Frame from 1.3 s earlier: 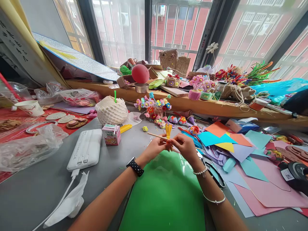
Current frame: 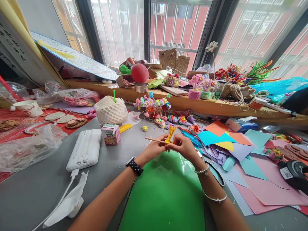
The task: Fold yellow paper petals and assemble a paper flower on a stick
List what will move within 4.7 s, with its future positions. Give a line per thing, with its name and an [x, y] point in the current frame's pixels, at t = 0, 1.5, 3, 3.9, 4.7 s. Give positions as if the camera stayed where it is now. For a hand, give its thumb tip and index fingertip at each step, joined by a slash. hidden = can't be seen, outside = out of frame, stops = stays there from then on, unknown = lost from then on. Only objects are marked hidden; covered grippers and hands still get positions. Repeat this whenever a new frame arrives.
thin wooden stick: [158, 141] [177, 129] [173, 129] [173, 129] [178, 128]
left hand: [172, 147]/[173, 139] [168, 139]/[169, 137] [167, 138]/[167, 137] [172, 143]/[172, 135] [168, 139]/[168, 132]
right hand: [166, 144]/[176, 147] [172, 138]/[172, 140] [171, 138]/[172, 141] [170, 138]/[171, 141] [173, 136]/[173, 138]

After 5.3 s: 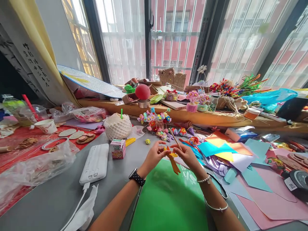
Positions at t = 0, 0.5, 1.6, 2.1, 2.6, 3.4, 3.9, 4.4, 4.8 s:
yellow folded paper flower: [171, 158] [171, 165] [171, 167] [170, 167] [170, 168] [174, 156] [171, 157] [169, 156] [169, 156]
thin wooden stick: [176, 141] [175, 143] [170, 144] [170, 144] [170, 143] [183, 137] [180, 141] [176, 140] [175, 142]
right hand: [173, 149]/[170, 149] [171, 154]/[170, 154] [170, 154]/[173, 157] [170, 154]/[173, 157] [170, 154]/[173, 157] [178, 145]/[179, 148] [175, 147]/[177, 151] [175, 148]/[177, 148] [175, 150]/[175, 149]

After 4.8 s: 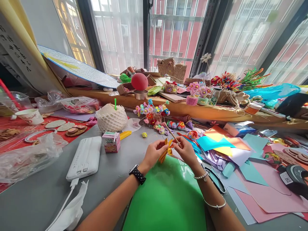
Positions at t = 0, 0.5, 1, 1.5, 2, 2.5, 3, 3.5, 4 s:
yellow folded paper flower: [166, 150] [167, 153] [166, 155] [168, 157] [166, 153] [169, 153] [169, 152] [168, 151] [165, 152]
thin wooden stick: [173, 135] [173, 137] [170, 138] [168, 136] [170, 135] [176, 135] [181, 141] [180, 141] [172, 135]
left hand: [169, 146]/[169, 143] [171, 148]/[171, 146] [171, 148]/[170, 148] [172, 149]/[171, 151] [169, 147]/[166, 144] [170, 147]/[166, 145] [171, 147]/[167, 146] [171, 147]/[169, 144] [168, 148]/[166, 146]

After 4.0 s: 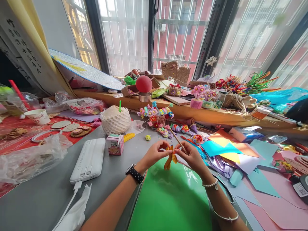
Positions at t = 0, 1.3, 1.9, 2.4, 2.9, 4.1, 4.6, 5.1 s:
yellow folded paper flower: [170, 156] [170, 161] [170, 166] [170, 167] stops
thin wooden stick: [177, 139] [171, 143] [169, 145] [169, 146] [171, 143] [173, 147] stops
left hand: [173, 152]/[170, 150] [173, 155]/[171, 152] [173, 157]/[171, 154] [174, 159]/[171, 155] [173, 158]/[171, 155] [175, 160]/[171, 157] stops
right hand: [175, 150]/[177, 151] [172, 155]/[175, 154] [172, 158]/[175, 156] [172, 159]/[175, 157] [172, 159]/[175, 158] [174, 161]/[176, 160] stops

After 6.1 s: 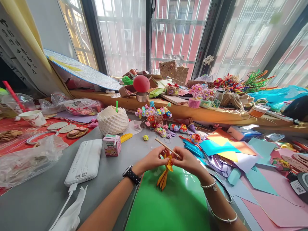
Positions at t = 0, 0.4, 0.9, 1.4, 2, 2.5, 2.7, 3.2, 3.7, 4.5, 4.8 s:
yellow folded paper flower: [167, 168] [166, 167] [166, 167] [167, 170] [167, 168] [167, 165] [167, 166] [166, 164] [172, 149] [169, 149] [169, 151]
thin wooden stick: [167, 148] [165, 147] [163, 150] [162, 149] [164, 147] [162, 149] [163, 149] [162, 148] [171, 140] [168, 143] [169, 142]
left hand: [170, 160]/[170, 156] [170, 158]/[170, 156] [169, 159]/[168, 157] [167, 162]/[168, 160] [169, 158]/[169, 157] [168, 157]/[167, 157] [168, 157]/[167, 157] [170, 154]/[169, 152] [174, 154]/[174, 155] [171, 152]/[171, 158] [172, 153]/[170, 160]
right hand: [171, 161]/[173, 160] [173, 159]/[175, 159] [172, 159]/[172, 159] [173, 160]/[174, 161] [174, 157]/[174, 159] [173, 157]/[172, 157] [173, 156]/[172, 157] [173, 155]/[170, 154] [177, 148]/[174, 147] [175, 149]/[172, 147] [174, 149]/[172, 150]

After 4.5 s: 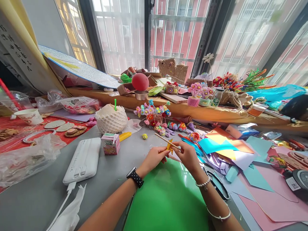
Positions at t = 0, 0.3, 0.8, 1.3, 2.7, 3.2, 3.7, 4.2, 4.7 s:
thin wooden stick: [167, 141] [168, 141] [167, 144] [163, 148] [162, 151] [161, 157] [160, 158] [161, 160] [169, 146]
right hand: [174, 148]/[171, 145] [173, 148]/[171, 148] [176, 147]/[173, 144] [175, 148]/[176, 151] [174, 150]/[175, 153] [171, 152]/[176, 156] [173, 153]/[175, 156] [173, 153]/[176, 158] [181, 148]/[172, 140]

